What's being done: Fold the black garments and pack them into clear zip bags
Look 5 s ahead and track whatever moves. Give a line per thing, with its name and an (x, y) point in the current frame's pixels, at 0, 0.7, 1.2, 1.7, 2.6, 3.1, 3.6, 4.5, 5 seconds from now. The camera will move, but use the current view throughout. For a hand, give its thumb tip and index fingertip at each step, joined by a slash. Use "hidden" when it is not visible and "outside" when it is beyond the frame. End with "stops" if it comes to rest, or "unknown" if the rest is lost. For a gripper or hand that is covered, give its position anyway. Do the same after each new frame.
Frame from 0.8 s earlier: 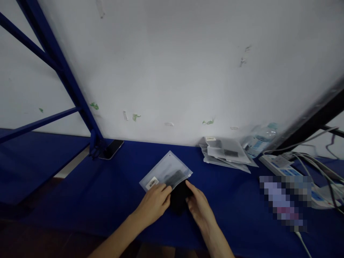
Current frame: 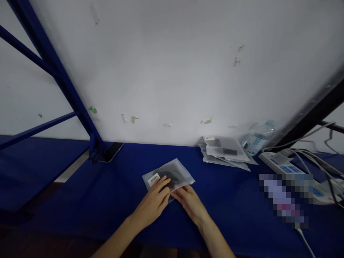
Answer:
black garment: (170, 178) (168, 177) (166, 181) (170, 176) (181, 166) (203, 147) stops
clear zip bag with barcode sticker: (168, 178) (167, 179) (165, 183) (169, 176) (181, 166) (201, 148) stops
left hand: (169, 195)/(172, 197) (171, 196)/(179, 183) (194, 187)/(193, 185) (165, 196)/(169, 199) (173, 180)/(171, 176) (174, 180)/(178, 171) unknown
right hand: (175, 184)/(171, 182) (194, 176)/(193, 180) (195, 179)/(194, 184) (196, 180)/(195, 185) (197, 166)/(197, 169) (218, 145)/(219, 142) (204, 174)/(201, 173) (206, 171)/(208, 178) (212, 170)/(210, 185)

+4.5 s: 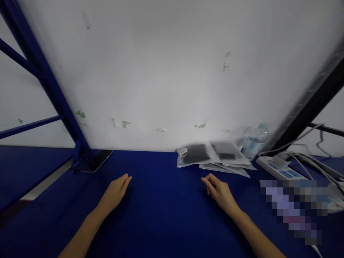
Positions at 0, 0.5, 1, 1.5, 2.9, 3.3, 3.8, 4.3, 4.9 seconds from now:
right hand: (203, 178)/(206, 187) (210, 176)/(209, 195) (207, 180)/(206, 195) (211, 180)/(207, 196) (214, 176)/(209, 193) stops

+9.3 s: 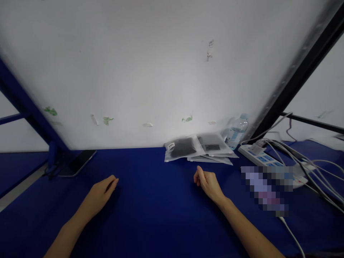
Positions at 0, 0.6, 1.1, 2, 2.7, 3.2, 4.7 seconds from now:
black garment: (183, 148) (183, 148) (183, 148) (169, 176) (165, 195) (164, 196) (157, 237)
clear zip bag with barcode sticker: (183, 148) (183, 148) (183, 148) (168, 178) (164, 196) (164, 197) (116, 164)
left hand: (119, 180)/(113, 190) (119, 180)/(113, 190) (119, 180)/(113, 190) (142, 196)/(148, 203) (149, 214)/(139, 233) (145, 215)/(133, 235) (104, 170)/(102, 164)
right hand: (197, 166)/(195, 183) (197, 166)/(196, 183) (194, 166)/(194, 177) (167, 185)/(168, 196) (172, 203)/(175, 212) (191, 194)/(189, 202) outside/(154, 224)

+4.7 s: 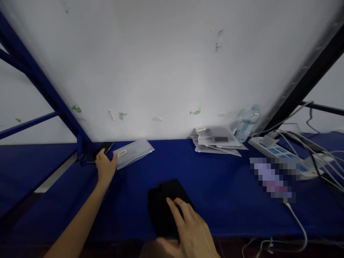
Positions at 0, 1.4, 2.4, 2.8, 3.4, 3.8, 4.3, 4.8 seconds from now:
black garment: (169, 208) (175, 192) (176, 204) (176, 208) (174, 204) (175, 197) (174, 188) (171, 193)
left hand: (123, 157)/(121, 152) (147, 212)/(154, 204) unknown
right hand: (162, 234)/(167, 199) (205, 178)/(202, 171) (225, 227)/(217, 220) (217, 210)/(211, 202) (191, 161)/(189, 159) (205, 184)/(200, 185) (198, 170)/(197, 162) (235, 138)/(236, 139)

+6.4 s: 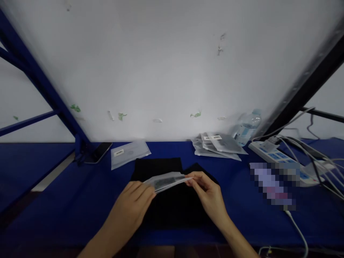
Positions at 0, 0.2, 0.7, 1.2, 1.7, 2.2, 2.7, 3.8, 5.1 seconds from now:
black garment: (172, 201) (172, 201) (172, 201) (172, 201) (172, 201) (172, 201) (172, 201) (167, 195) (169, 202)
clear zip bag with dark printed patch: (166, 181) (161, 185) (166, 186) (163, 185) (165, 195) (134, 155) (128, 154) stops
left hand: (153, 193)/(157, 195) (132, 206)/(142, 205) (153, 192)/(151, 203) (157, 195)/(160, 203) (152, 175)/(148, 186) (127, 142)/(126, 147) (135, 171)/(137, 167) (125, 184)/(138, 185) unknown
right hand: (190, 179)/(187, 177) (190, 180)/(187, 178) (193, 183)/(189, 178) (173, 200)/(160, 190) (179, 197)/(171, 193) (173, 214)/(156, 201) (146, 223)/(153, 197) (198, 166)/(197, 169) (223, 216)/(216, 210)

